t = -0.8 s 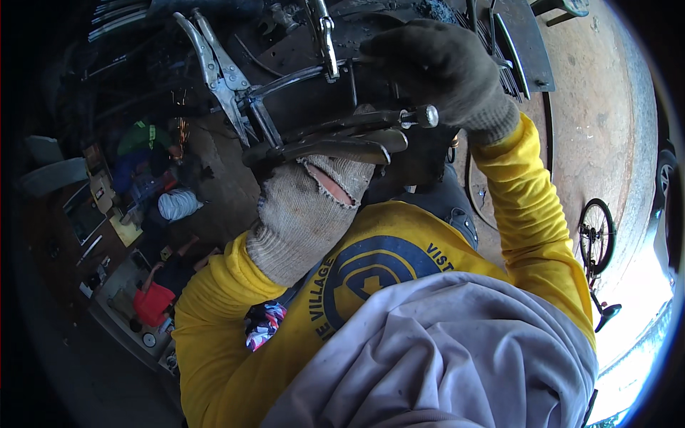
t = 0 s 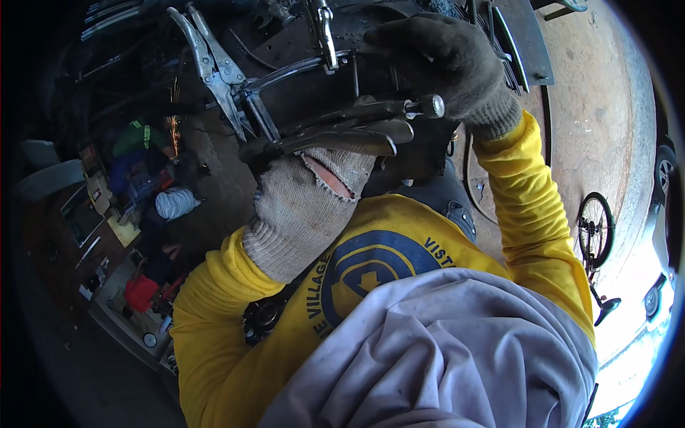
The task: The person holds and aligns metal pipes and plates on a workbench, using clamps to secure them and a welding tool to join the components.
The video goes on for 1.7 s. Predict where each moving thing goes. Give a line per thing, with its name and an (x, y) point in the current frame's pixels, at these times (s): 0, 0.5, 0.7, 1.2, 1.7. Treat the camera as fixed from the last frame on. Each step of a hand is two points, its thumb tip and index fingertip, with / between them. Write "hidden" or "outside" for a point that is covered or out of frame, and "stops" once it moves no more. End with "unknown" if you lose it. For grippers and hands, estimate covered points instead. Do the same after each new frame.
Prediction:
dark locking pliers with silver adjustment screw: (345, 127) (339, 121) (340, 112) (331, 105) (337, 68)
left hand: (349, 168)/(372, 126) (358, 162)/(376, 121) (360, 161)/(371, 112) (370, 138)/(380, 111) (426, 140)/(417, 128)
right hand: (391, 58)/(371, 41) (438, 44)/(439, 24) (416, 37)/(418, 20) (411, 64)/(406, 39) (518, 132)/(530, 115)

